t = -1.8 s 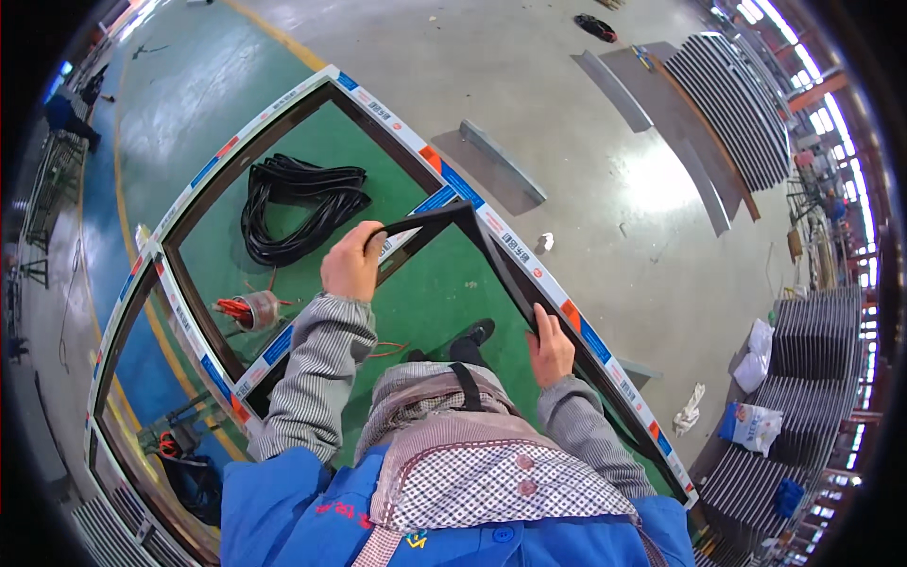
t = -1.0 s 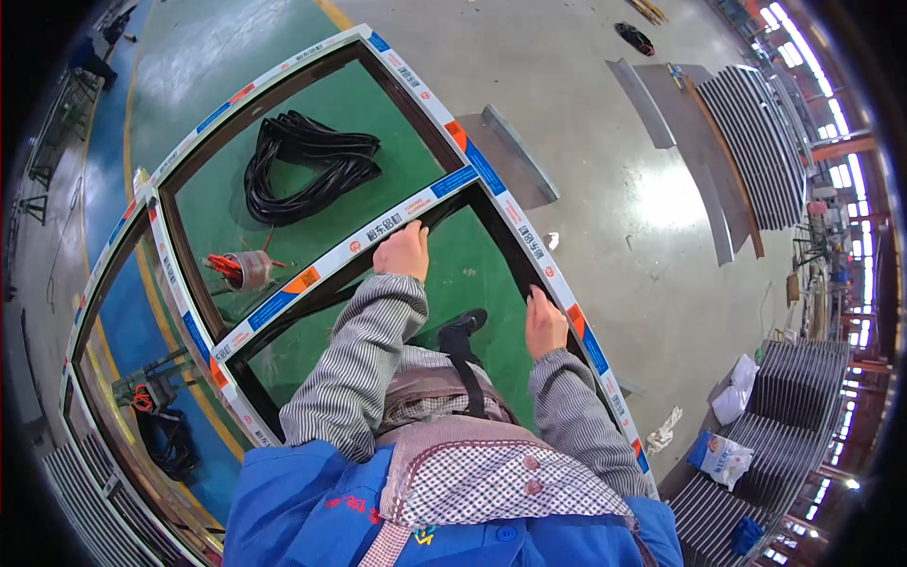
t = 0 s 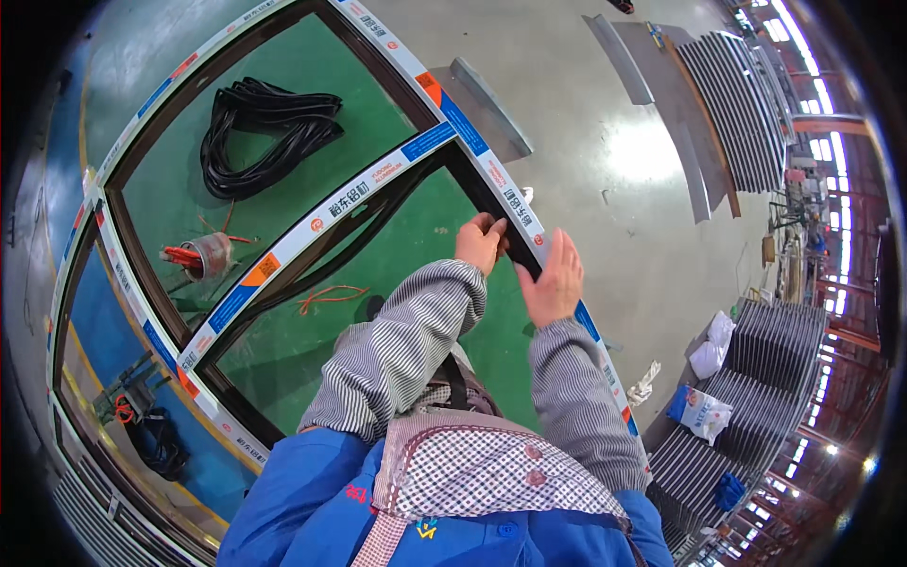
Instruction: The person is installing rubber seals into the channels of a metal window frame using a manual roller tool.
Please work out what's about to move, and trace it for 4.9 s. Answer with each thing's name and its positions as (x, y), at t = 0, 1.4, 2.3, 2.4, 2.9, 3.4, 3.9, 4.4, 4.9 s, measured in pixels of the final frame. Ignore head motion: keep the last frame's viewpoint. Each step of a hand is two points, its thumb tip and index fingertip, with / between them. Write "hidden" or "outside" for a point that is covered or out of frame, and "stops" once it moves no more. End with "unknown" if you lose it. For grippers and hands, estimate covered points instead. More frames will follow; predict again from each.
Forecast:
black rubber seal strip: (485, 198) (489, 192) (457, 150) (452, 148) (451, 146) (455, 144) (364, 202) (334, 223) (366, 195)
left hand: (502, 220)/(499, 233) (481, 180)/(500, 164) (427, 174)/(424, 109) (423, 175)/(413, 124) (429, 145)/(424, 137) (425, 140)/(427, 123) (422, 134)/(418, 112) (379, 152)/(372, 143) (353, 188)/(343, 158)
right hand: (527, 265)/(561, 229) (488, 200)/(512, 188) (466, 164)/(485, 143) (461, 156)/(476, 132) (454, 157)/(471, 134) (456, 149)/(469, 135) (444, 149)/(443, 112) (397, 145)/(387, 136) (387, 175)/(365, 151)

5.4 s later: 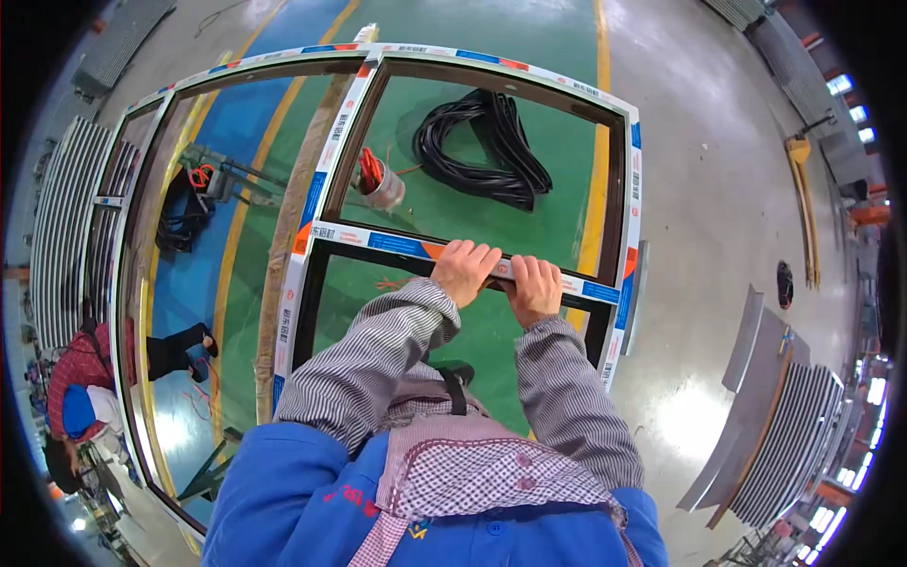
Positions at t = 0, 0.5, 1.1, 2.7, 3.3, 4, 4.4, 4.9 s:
black rubber seal strip: (496, 283) (461, 273) (456, 270) (472, 238) stops
red double-wheel roller tool: (368, 167) (368, 167) (368, 167) (341, 162) (392, 172) (510, 379) (566, 342) (547, 330)
left hand: (485, 278)/(498, 247) (447, 269)/(456, 236) (441, 265)/(451, 232) (339, 174)/(350, 191) (404, 182)/(402, 165) (424, 404)/(451, 382) (285, 307)/(265, 272) (286, 308)/(271, 276)
right hand: (507, 282)/(516, 258) (476, 274)/(481, 246) (467, 271)/(468, 243) (475, 238)/(486, 230) (488, 225)/(495, 219) (491, 344)/(475, 341) (570, 309)/(560, 305) (564, 296)/(545, 304)

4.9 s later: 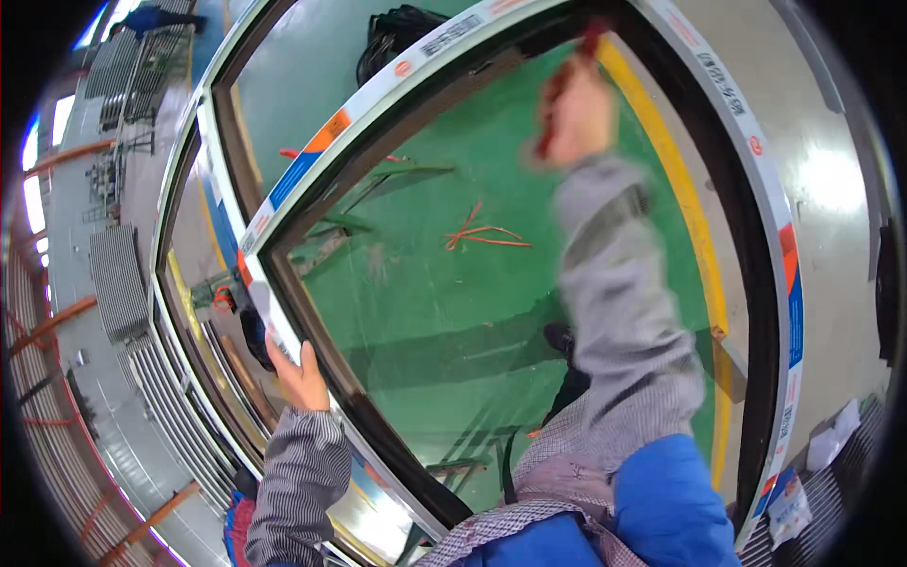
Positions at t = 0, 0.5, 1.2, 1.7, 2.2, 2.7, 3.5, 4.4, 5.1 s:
red double-wheel roller tool: (567, 92) (371, 238) (319, 299) (304, 300) (324, 275) (316, 272) (399, 249) (370, 338) (351, 321)
left hand: (305, 347)/(269, 328) (309, 347)/(272, 328) (316, 339)/(272, 327) (320, 336)/(275, 325) (321, 337)/(282, 325) (316, 337)/(273, 327) (312, 328)/(275, 317) (308, 346)/(273, 333) (307, 343)/(274, 331)
right hand: (570, 56)/(558, 84) (360, 230)/(366, 232) (312, 285)/(324, 294) (302, 272)/(310, 283) (350, 221)/(358, 241) (335, 216)/(342, 234) (418, 184)/(432, 207) (349, 336)/(369, 340) (331, 324)/(351, 334)

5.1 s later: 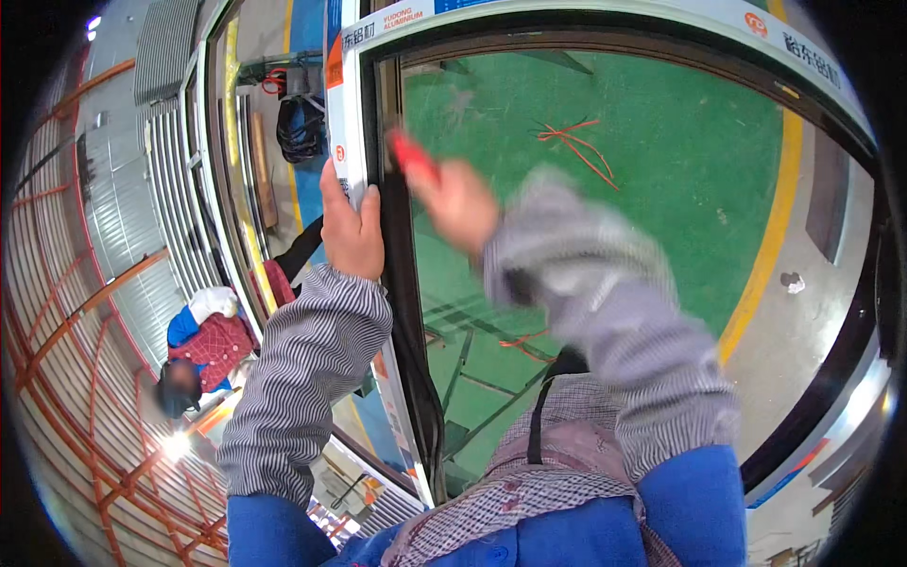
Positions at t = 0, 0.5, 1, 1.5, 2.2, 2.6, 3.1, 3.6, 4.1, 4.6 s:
black rubber seal strip: (400, 291) (400, 291) (400, 291) (400, 291) (400, 291) (428, 409) (437, 398) (439, 387) (425, 411) (425, 411)
red double-wheel roller tool: (432, 184) (433, 286) (442, 256) (458, 223) (518, 345) (460, 391) (447, 402) (446, 405) (489, 419) (456, 440)
left hand: (368, 190)/(330, 158) (339, 191)/(329, 162) (356, 192)/(343, 162) (368, 189)/(345, 159) (330, 276)/(325, 244) (434, 430)/(391, 408) (426, 424)/(399, 408) (430, 428)/(394, 414) (429, 415)/(386, 408) (408, 391)/(375, 374)
right hand: (408, 179)/(421, 196) (418, 286)/(434, 287) (422, 238)/(437, 249) (425, 184)/(447, 197) (483, 340)/(494, 330) (442, 393)/(449, 378) (426, 405)/(432, 391) (426, 409)/(432, 400) (475, 414)/(478, 397) (442, 441)/(447, 430)

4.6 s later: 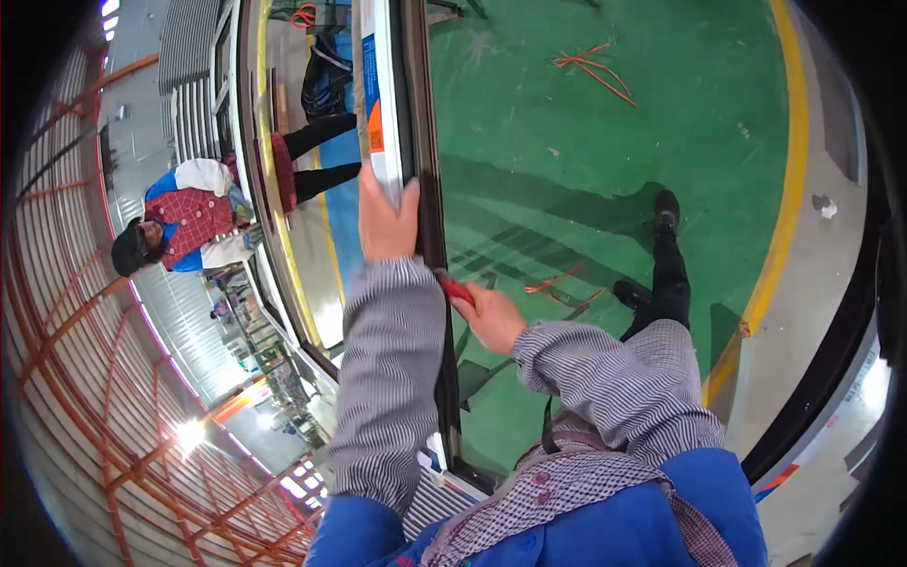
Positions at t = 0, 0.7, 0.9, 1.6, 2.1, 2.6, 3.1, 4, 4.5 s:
red double-wheel roller tool: (475, 302) (451, 91) (467, 278) (470, 224) (476, 285) (469, 292) (481, 318) (474, 394) (475, 417)
left hand: (413, 183)/(374, 159) (408, 171)/(381, 160) (396, 182)/(372, 173) (407, 165)/(377, 154) (433, 289)/(394, 256) (433, 361)/(407, 346) (439, 385)/(413, 371) stops
right hand: (455, 298)/(463, 291) (429, 97)/(443, 120) (438, 238)/(437, 232) (448, 216)/(453, 218) (456, 284)/(463, 285) (445, 299)/(456, 298) (462, 325)/(468, 324) (460, 385)/(469, 382) (460, 407)/(470, 402)

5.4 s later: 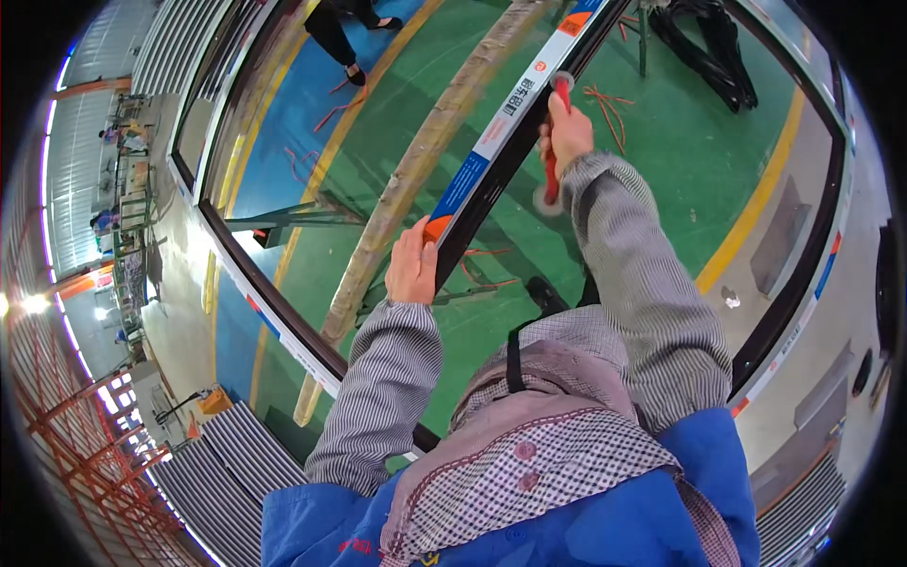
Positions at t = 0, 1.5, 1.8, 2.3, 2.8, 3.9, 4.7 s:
black rubber seal strip: (517, 149) (517, 149) (517, 149) (517, 149) (441, 245) (422, 345) (555, 393)
red double-wheel roller tool: (556, 142) (596, 165) (567, 102) (477, 238) (430, 280) (408, 283) (490, 217)
left hand: (429, 244)/(420, 217) (446, 261)/(420, 241) (448, 263)/(422, 255) (463, 245)/(454, 218) (424, 271)/(427, 273) (403, 279)/(406, 281) (483, 224)/(492, 218)
right hand: (546, 104)/(539, 127) (570, 142)/(579, 162) (530, 95)/(546, 109) (450, 241)/(451, 239) (426, 246)/(382, 238) (403, 260)/(369, 261) (399, 222)/(381, 208)

